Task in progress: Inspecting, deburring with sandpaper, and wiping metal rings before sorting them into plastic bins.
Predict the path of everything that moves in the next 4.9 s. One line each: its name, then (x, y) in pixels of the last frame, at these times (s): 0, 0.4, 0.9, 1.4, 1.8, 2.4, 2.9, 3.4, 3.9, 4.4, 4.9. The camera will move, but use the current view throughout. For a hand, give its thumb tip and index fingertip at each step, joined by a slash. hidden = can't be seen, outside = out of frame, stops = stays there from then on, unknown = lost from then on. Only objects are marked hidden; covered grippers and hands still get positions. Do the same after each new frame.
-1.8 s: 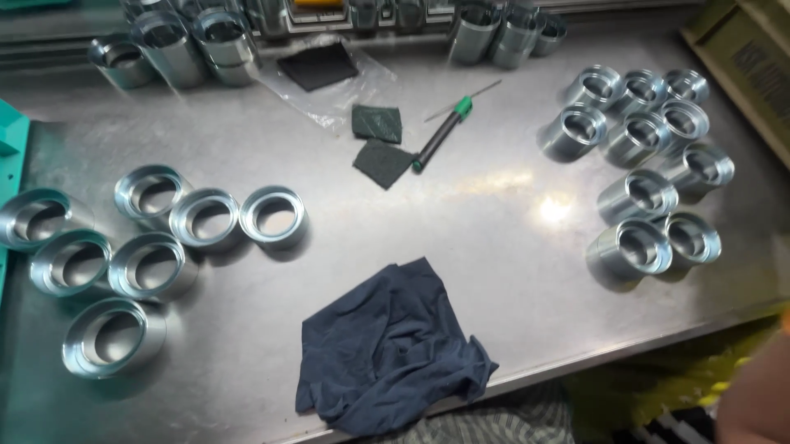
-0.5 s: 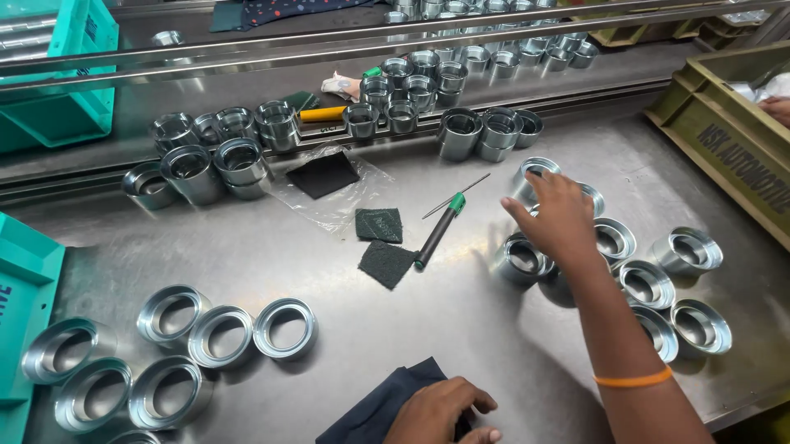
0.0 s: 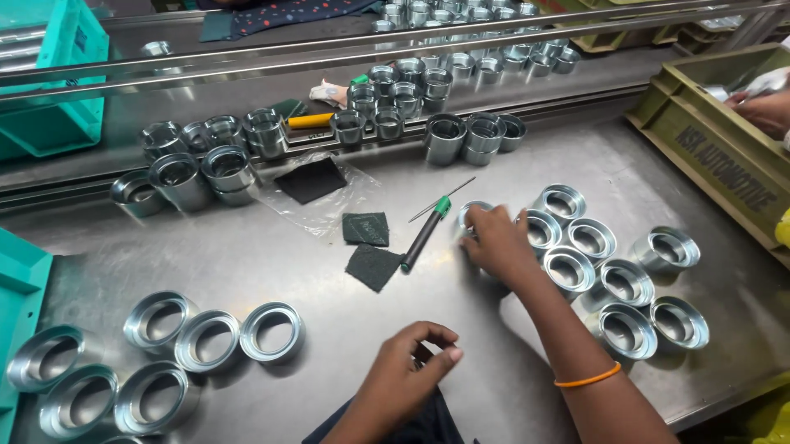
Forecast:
shiny metal ring: (478, 222) (425, 300) (420, 295) (429, 289) (391, 288) (389, 314) (368, 313) (303, 293) (321, 293) stops
shiny metal ring: (503, 252) (503, 252) (503, 252) (503, 252) (503, 252) (503, 252) (503, 252) (419, 279) (422, 284) (423, 261) (389, 275)
left hand: (458, 354)/(453, 344) (388, 288)/(407, 291) (434, 322)/(426, 306) (443, 322)/(435, 309) (351, 284)/(385, 286) (337, 279)/(393, 271) (402, 327)/(334, 244) (356, 301)/(336, 270) (443, 338)/(435, 321) (447, 337)/(439, 319) (355, 295)/(388, 294)
right hand: (465, 240)/(472, 224) (443, 289)/(418, 260) (414, 293)/(401, 265) (426, 297)/(405, 274) (418, 286)/(401, 288) (420, 341)/(395, 297) (450, 269)/(463, 261) (446, 282)/(427, 257) (427, 307)/(405, 289) (427, 307)/(407, 282) (423, 293)/(405, 297)

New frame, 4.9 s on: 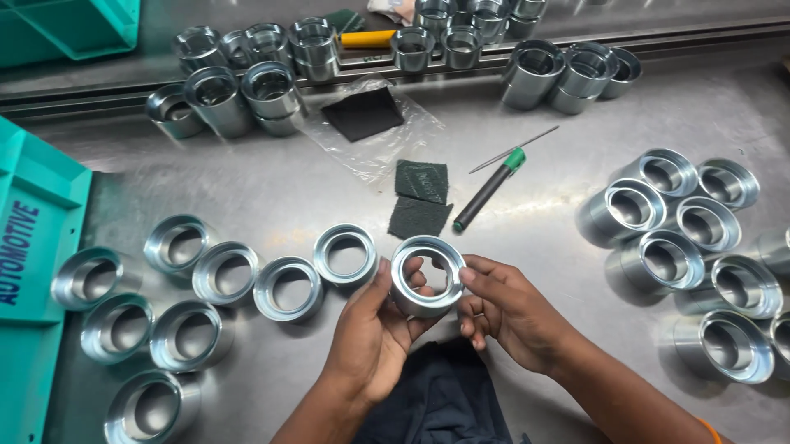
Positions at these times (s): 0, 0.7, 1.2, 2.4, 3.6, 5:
shiny metal ring: (344, 255) (344, 255) (344, 255) (216, 232) (200, 229) (200, 229)
shiny metal ring: (427, 275) (419, 314) (407, 330) (278, 251) (256, 257) (256, 257)
shiny metal ring: (625, 210) (625, 210) (625, 210) (645, 231) (523, 243) (453, 283)
shiny metal ring: (288, 290) (288, 290) (288, 290) (280, 331) (243, 328) (243, 328)
left hand: (382, 265)/(420, 268) (353, 264)/(422, 251) (440, 340)/(421, 254) (302, 253)/(276, 213) (414, 330)/(410, 286) (416, 319)/(400, 275)
right hand: (464, 273)/(440, 271) (452, 373)/(420, 296) (488, 261)/(488, 259) (515, 249)/(525, 237) (494, 257)/(513, 210) (459, 293)/(439, 256)

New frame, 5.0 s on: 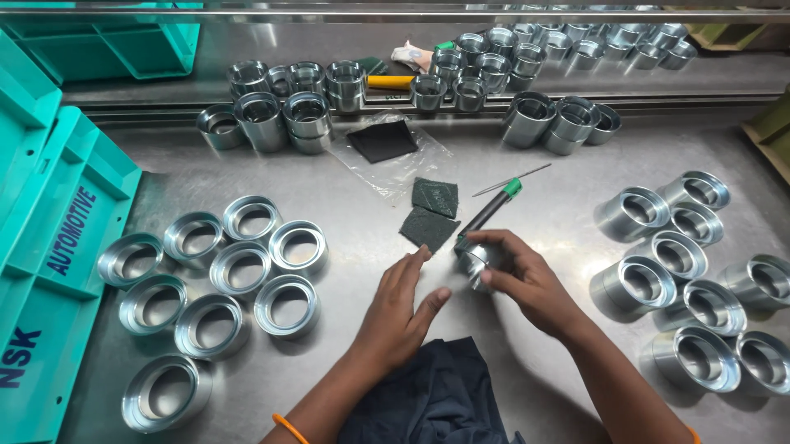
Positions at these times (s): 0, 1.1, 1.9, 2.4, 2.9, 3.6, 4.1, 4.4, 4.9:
shiny metal ring: (481, 260) (480, 286) (466, 304) hidden hidden (456, 352) (440, 369) (456, 352) (439, 283)
left hand: (447, 294)/(431, 260) (490, 316)/(485, 299) (488, 342)/(467, 326) unknown
right hand: (484, 274)/(468, 243) (468, 286)/(456, 282) (504, 219)/(483, 210) (348, 104)/(372, 56) (431, 85)/(407, 77) (471, 335)/(448, 252) (415, 348)/(407, 263) (410, 297)/(408, 241) (451, 271)/(418, 283)

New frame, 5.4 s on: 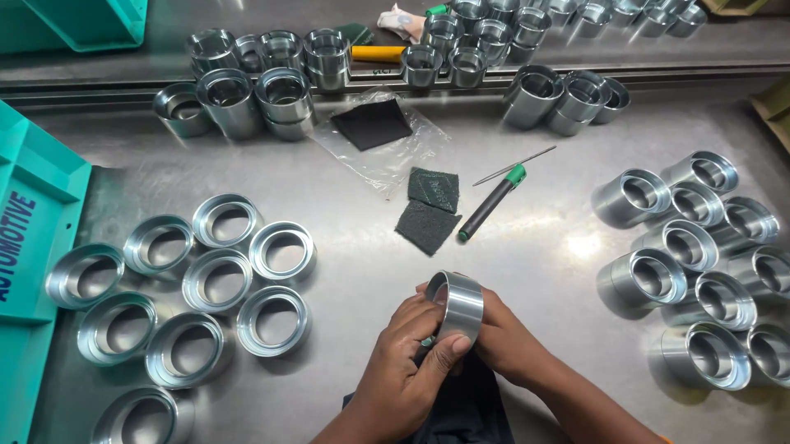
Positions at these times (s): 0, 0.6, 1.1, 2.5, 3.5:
shiny metal ring: (454, 310) (463, 320) (464, 320) (405, 338) (322, 316)
shiny metal ring: (643, 280) (643, 280) (643, 280) (643, 280) (458, 309)
left hand: (465, 335)/(465, 342) (478, 355)/(478, 341) (484, 361)/(480, 342) (379, 294)/(385, 261) (421, 314)/(413, 292)
right hand: (447, 314)/(429, 291) (450, 311)/(446, 271) (451, 312)/(442, 288) (458, 431)/(401, 369) (479, 312)/(461, 273)

